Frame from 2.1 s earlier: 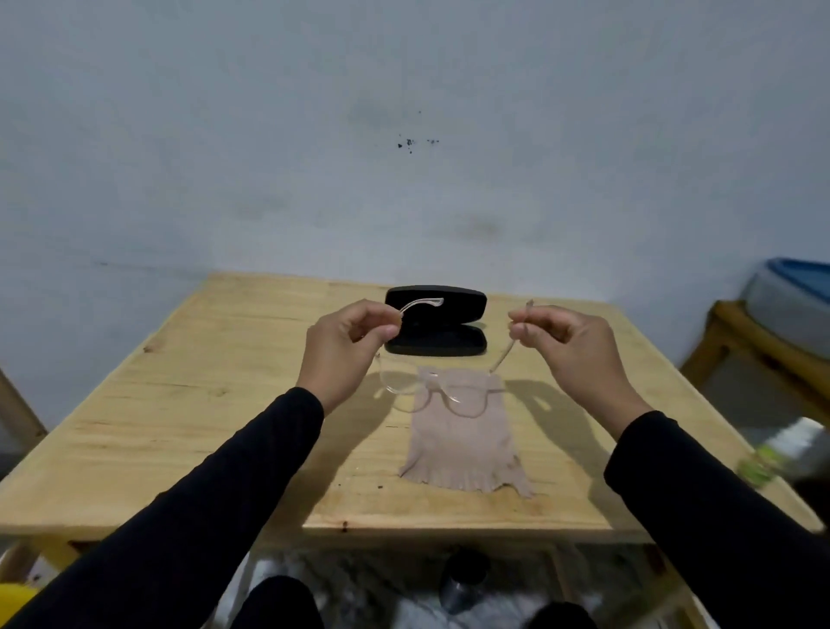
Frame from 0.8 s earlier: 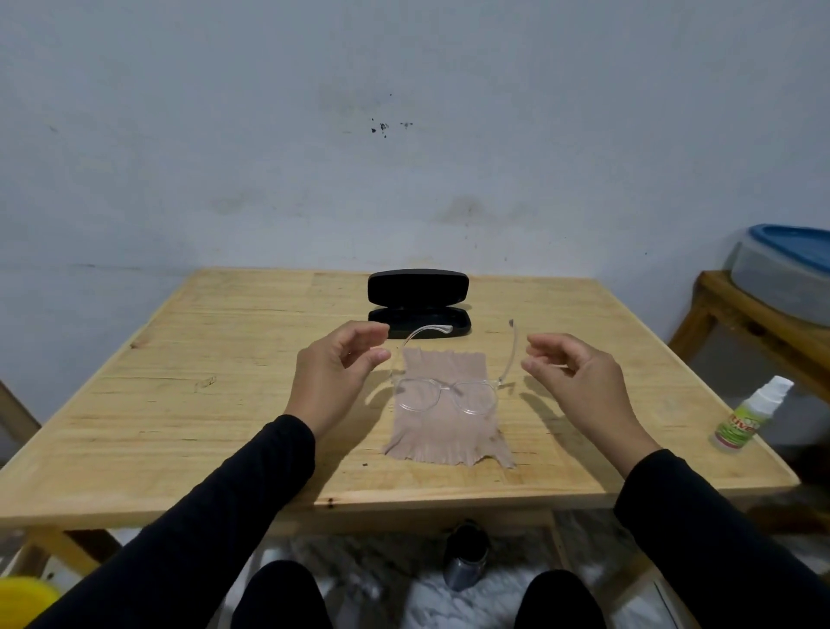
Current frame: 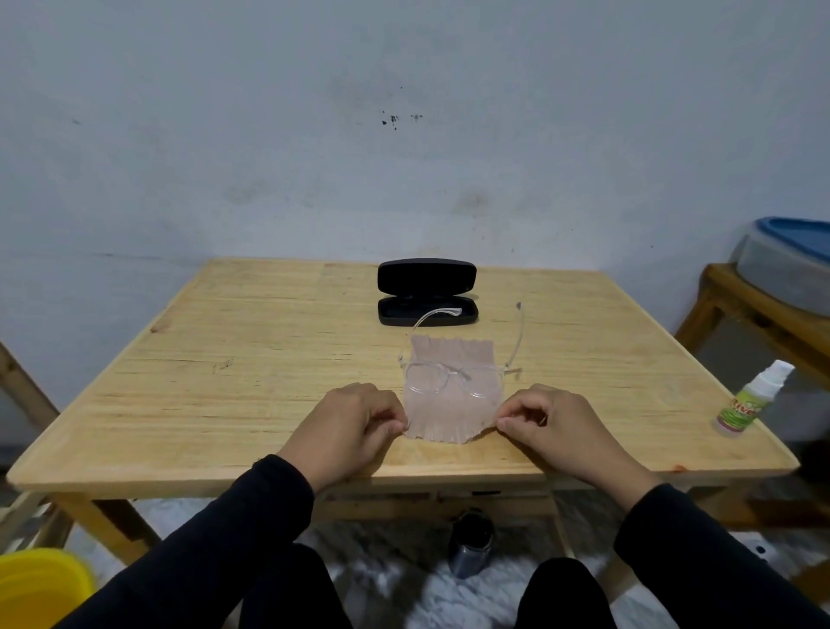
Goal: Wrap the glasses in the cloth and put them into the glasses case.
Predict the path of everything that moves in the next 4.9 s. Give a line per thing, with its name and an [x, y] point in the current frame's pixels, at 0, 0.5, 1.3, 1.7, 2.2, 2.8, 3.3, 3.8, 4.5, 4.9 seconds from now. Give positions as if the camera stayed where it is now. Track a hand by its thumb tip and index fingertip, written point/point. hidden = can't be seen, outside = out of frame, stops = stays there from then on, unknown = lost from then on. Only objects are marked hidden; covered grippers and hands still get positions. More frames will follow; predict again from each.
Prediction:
clear-framed glasses: [453, 376] [453, 376] [453, 376] [453, 376] [453, 376] [456, 369] [453, 371] [452, 370] [427, 282] [425, 297]
pink cleaning cloth: [451, 390] [455, 367] [454, 364] [453, 368] [455, 361] [456, 374] [454, 381] [454, 381] [426, 291] [425, 305]
left hand: [403, 423]/[407, 424] [401, 346]/[408, 348] [389, 325]/[395, 327] [421, 340]/[418, 333] [421, 327]/[422, 339] [406, 343]/[417, 343] [422, 345]/[430, 345] [415, 360]/[424, 356] [384, 281]/[400, 274] [385, 295]/[397, 289]
right hand: [496, 421]/[493, 421] [505, 363]/[501, 363] [540, 368]/[533, 361] [485, 347]/[484, 337] [497, 341]/[494, 342] [518, 359]/[518, 349] [491, 371]/[483, 364] [490, 372]/[484, 360] [459, 279]/[454, 274] [456, 291]/[451, 288]

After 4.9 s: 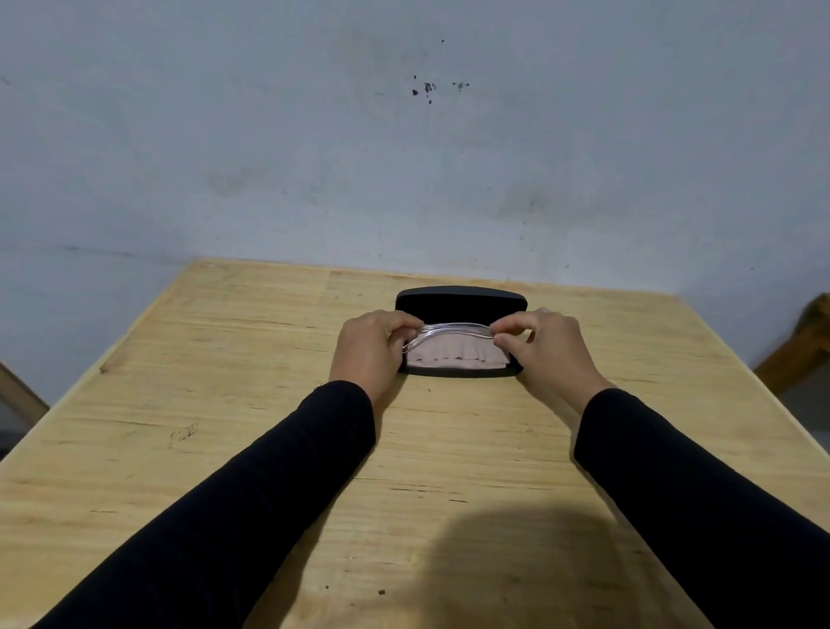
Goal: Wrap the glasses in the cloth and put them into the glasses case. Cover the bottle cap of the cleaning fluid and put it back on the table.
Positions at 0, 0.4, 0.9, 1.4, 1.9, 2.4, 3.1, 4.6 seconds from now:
black glasses case: [460, 331] [460, 332] [458, 338] [458, 351] [457, 350] [463, 283] stops
left hand: [405, 332]/[420, 324] [418, 343]/[392, 310] [420, 369]/[386, 319] [416, 372]/[400, 319] [417, 363]/[399, 320] [424, 290]/[411, 258] [427, 288]/[415, 270] [809, 574]/[768, 501]
right hand: [498, 332]/[492, 325] [521, 315]/[518, 314] [515, 307]/[509, 308] [500, 371]/[510, 335] [502, 370]/[515, 333] [502, 297]/[514, 269] [495, 302]/[505, 272] outside

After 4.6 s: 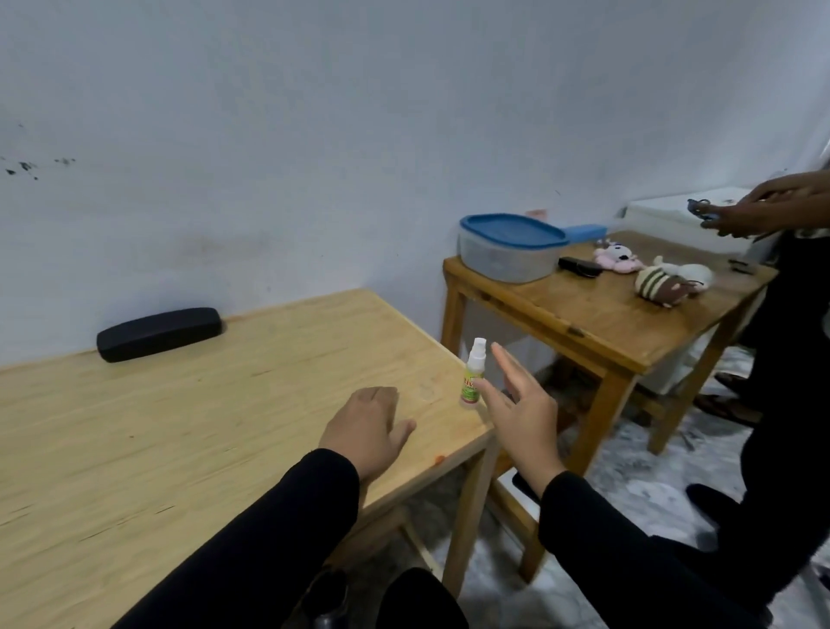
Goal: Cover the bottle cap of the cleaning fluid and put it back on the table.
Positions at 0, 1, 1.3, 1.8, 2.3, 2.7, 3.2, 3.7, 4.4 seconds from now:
small spray bottle with green label: [473, 374] [473, 376] [474, 378] [475, 375] [474, 378] [473, 380] [391, 349] [266, 310] [235, 294]
clear bottle cap: hidden [471, 330] [478, 344] [480, 345] [478, 349] [478, 351] [393, 319] [264, 282] [232, 271]
left hand: [416, 414]/[398, 386] [467, 329]/[472, 320] [476, 336]/[481, 330] [466, 371]/[479, 346] [467, 379]/[473, 362] [467, 378]/[472, 361] [332, 354]/[321, 339] [183, 371]/[175, 369] [183, 370]/[172, 365]
right hand: [474, 383]/[491, 344] [469, 390]/[482, 350] [470, 389]/[483, 351] [475, 386]/[493, 330] [477, 383]/[476, 339] [476, 382]/[474, 340] [391, 340]/[389, 303] [269, 301]/[260, 275] [238, 286]/[228, 263]

